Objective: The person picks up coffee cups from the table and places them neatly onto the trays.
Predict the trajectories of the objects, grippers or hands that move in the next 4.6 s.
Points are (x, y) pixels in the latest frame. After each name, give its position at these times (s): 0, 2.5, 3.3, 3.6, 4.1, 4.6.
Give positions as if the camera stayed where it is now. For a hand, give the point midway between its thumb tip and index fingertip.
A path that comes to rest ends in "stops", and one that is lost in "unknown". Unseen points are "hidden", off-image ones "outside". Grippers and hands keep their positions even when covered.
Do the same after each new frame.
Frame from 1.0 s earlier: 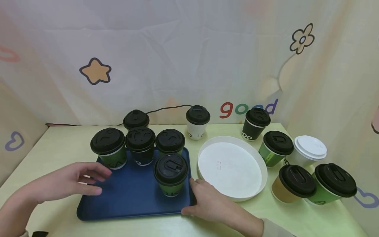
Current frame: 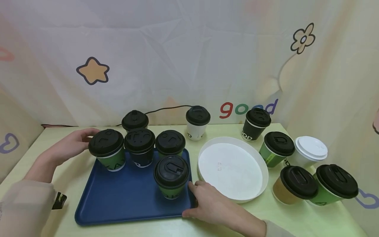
brown paper cup with black lid: (135, 122) hidden (115, 122) (103, 122) (74, 133) (62, 159)

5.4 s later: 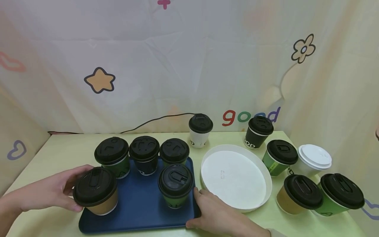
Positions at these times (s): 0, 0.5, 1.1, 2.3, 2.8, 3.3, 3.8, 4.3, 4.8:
brown paper cup with black lid: (99, 181) (119, 191) (114, 191) (80, 185) stops
green OK cup with black lid: (176, 186) (176, 186) (176, 186) (176, 186) (176, 186) (171, 186) (146, 186) (134, 185) (120, 180)
blue rectangular tray: (142, 194) (142, 194) (142, 194) (142, 194) (142, 194) (142, 194) (142, 194) (153, 191) (149, 188)
right hand: (190, 199) (190, 200) (191, 199) (191, 199) (191, 199) (191, 199) (186, 199) (180, 195) (176, 194)

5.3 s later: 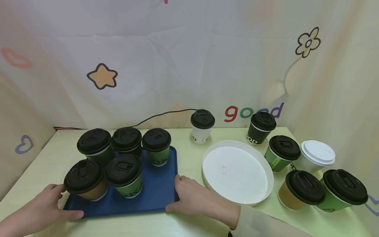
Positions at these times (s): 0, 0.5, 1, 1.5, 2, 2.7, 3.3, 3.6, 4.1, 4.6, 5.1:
blue rectangular tray: (146, 180) (142, 179) (139, 179) (139, 179) (139, 179) (139, 179) (139, 179) (139, 179) (139, 179) (139, 179) (137, 188)
white paper cup with black lid: (202, 126) (202, 126) (202, 126) (202, 126) (202, 127) (200, 126) (183, 145) (171, 163) (158, 175) (157, 172) (133, 165)
right hand: (174, 187) (170, 184) (199, 135) (210, 129) (204, 130) (199, 129) (183, 147) (172, 164) (162, 175) (166, 176) (169, 188)

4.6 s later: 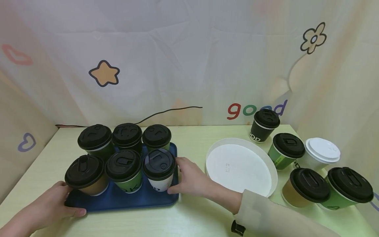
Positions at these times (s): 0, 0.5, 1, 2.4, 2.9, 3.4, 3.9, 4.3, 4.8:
blue rectangular tray: (143, 184) (141, 186) (127, 185) (123, 184) stops
white paper cup with black lid: (160, 170) (136, 162) stops
white round tray: (242, 169) (242, 169) (242, 169) (242, 169) (242, 169) (241, 171) (222, 175) (208, 174) (204, 173)
left hand: (91, 191) (89, 191) (77, 189) (95, 218) (147, 202) (175, 192) (186, 176) (185, 174) (181, 172)
right hand: (170, 174) (173, 186) (159, 182) (224, 179) (252, 168) (258, 172) (242, 175) (231, 175) (229, 177)

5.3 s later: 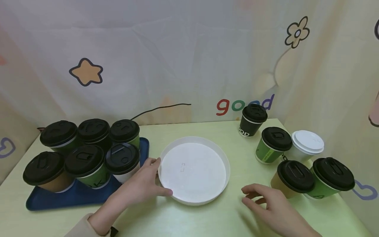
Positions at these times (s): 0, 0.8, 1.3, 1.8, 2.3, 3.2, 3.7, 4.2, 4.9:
brown paper cup with black lid: (293, 179) (293, 179) (290, 177) (278, 174) (238, 162) (183, 156) (176, 149) stops
right hand: (238, 190) (288, 194) (283, 177) (269, 175) (235, 163) (186, 156) (179, 150) (177, 148) (209, 150)

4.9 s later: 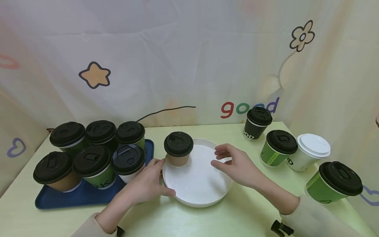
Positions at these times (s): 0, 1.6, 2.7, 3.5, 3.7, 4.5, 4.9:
green striped cup with black lid: (334, 182) (334, 182) (324, 183) (262, 167) (247, 161) (210, 151) (205, 143)
right hand: (213, 153) (326, 198) (309, 172) (252, 163) (240, 158) (206, 150) (203, 143)

